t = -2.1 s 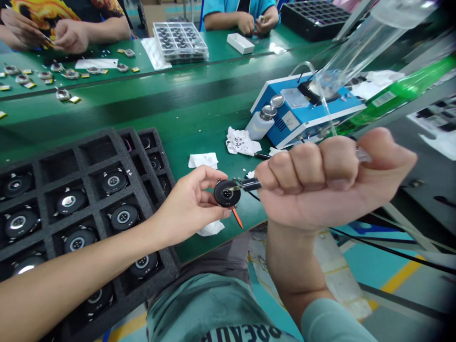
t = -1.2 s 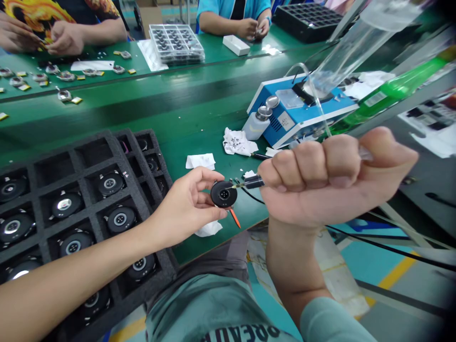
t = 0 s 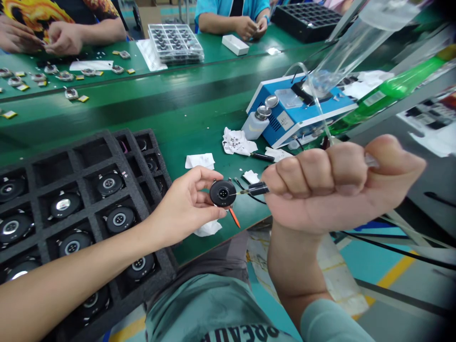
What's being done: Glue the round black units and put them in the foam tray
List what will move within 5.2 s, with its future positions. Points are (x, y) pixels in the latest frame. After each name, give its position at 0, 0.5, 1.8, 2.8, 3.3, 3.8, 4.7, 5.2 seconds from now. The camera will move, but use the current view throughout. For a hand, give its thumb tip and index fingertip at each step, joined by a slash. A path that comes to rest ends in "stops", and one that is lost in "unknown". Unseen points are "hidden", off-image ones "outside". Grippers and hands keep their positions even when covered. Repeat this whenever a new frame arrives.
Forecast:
round black watch unit: (223, 193) (223, 193) (83, 180) (82, 174) stops
round black watch unit: (9, 189) (9, 189) (9, 189) (9, 189) (24, 208) outside (204, 211) (202, 208)
glue syringe: (260, 188) (250, 190) (248, 138) hidden hidden (238, 171) stops
left hand: (232, 215)/(221, 183) (233, 216)/(221, 184) (95, 217)/(72, 178) outside (32, 217)/(14, 212) outside (214, 236)/(210, 202) (208, 227)/(205, 199)
right hand: (395, 138)/(346, 191) (363, 133)/(330, 191) (249, 139)/(245, 143) unknown

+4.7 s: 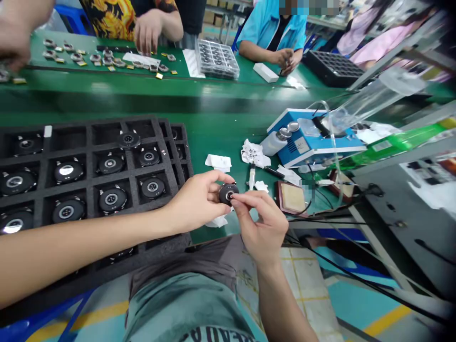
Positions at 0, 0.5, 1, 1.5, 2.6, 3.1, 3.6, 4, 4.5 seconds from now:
round black watch unit: (228, 194) (225, 192) (226, 189) (226, 187) (230, 215) (231, 194) (233, 188) (230, 187) (233, 190)
glue syringe: (252, 177) (252, 177) (252, 177) (252, 177) (252, 177) (252, 173) (270, 150) (272, 138) (271, 184)
left hand: (233, 214)/(234, 187) (228, 208)/(229, 185) (232, 207)/(230, 181) (233, 203)/(230, 179) (226, 233)/(246, 207) (239, 215)/(238, 187) (243, 210)/(235, 179) (240, 208)/(233, 180) (239, 210)/(235, 182)
right hand: (238, 201)/(231, 198) (231, 196)/(227, 199) (235, 193)/(230, 196) (234, 191)/(230, 195) (202, 169)/(201, 173) (255, 178)/(257, 174) (273, 153)/(271, 148) (285, 126)/(272, 127) outside/(346, 195)

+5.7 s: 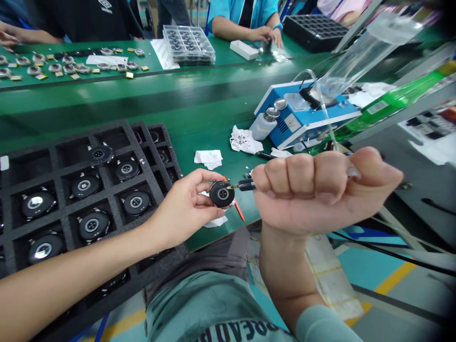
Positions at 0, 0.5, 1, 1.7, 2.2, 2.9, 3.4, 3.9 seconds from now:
glue syringe: (248, 184) (248, 186) (245, 188) (246, 192) (249, 193) (253, 193) stops
right hand: (426, 166)/(327, 199) (433, 170)/(327, 201) (388, 160)/(322, 202) (373, 159)/(327, 209) (370, 164)/(327, 207) (371, 157)/(332, 205) (419, 169)/(337, 202) (409, 165)/(335, 202)

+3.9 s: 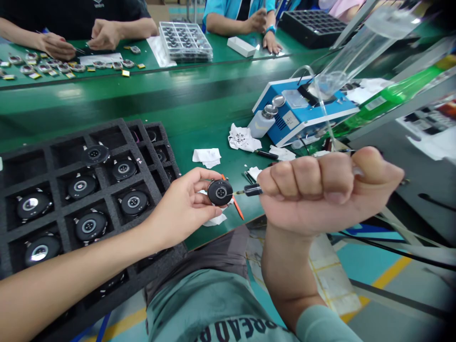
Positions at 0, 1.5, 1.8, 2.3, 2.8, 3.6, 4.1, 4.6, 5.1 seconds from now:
glue syringe: (254, 189) (253, 183) (253, 183) (253, 183) (254, 186) (251, 181) (250, 181) (246, 182) (246, 187)
right hand: (406, 160)/(333, 199) outside/(327, 193) (433, 158)/(329, 192) (432, 159)/(328, 192) (416, 158)/(328, 196) (384, 136)/(324, 188) (374, 136)/(324, 186) (366, 133)/(319, 187) (406, 147)/(318, 192)

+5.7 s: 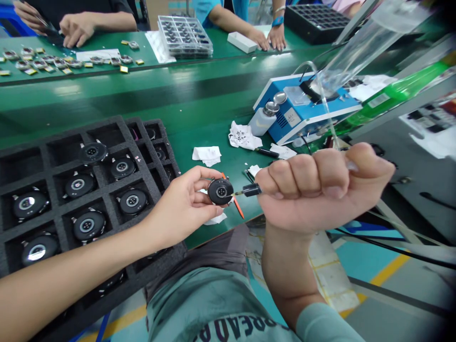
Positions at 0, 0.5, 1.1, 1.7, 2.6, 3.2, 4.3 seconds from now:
round black watch unit: (221, 191) (220, 192) (219, 191) (220, 185) (221, 186) (220, 186) (219, 200)
glue syringe: (252, 189) (256, 186) (256, 125) (241, 161) stops
thin black stick tool: hidden hidden hidden (312, 181) (286, 180) (278, 179) (269, 192)
left hand: (228, 213)/(223, 180) (228, 213)/(223, 181) (230, 212)/(221, 180) (233, 205)/(218, 175) (232, 204)/(222, 171) (235, 210)/(216, 173) (234, 232)/(237, 177)
right hand: (405, 161)/(326, 196) (395, 150)/(326, 192) (265, 103)/(255, 121) (311, 163)/(316, 159) (272, 181)/(268, 179) (264, 179)/(257, 173) (222, 183)/(220, 185)

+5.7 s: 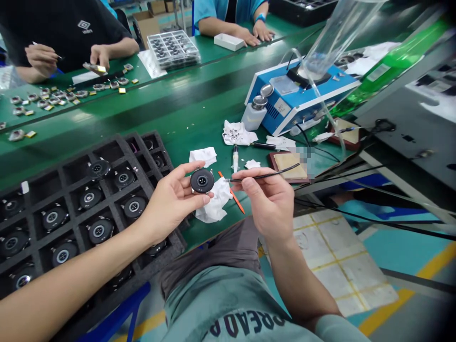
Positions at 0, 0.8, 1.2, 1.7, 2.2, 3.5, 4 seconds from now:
thin black stick tool: (264, 176) (253, 175) (253, 175) (252, 176) (252, 178) stops
right hand: (244, 179)/(242, 176) (236, 177)/(234, 176) (236, 178)/(235, 177) (235, 179)/(234, 178) (234, 181)/(231, 180) (233, 184)/(231, 182) (233, 185)/(230, 183)

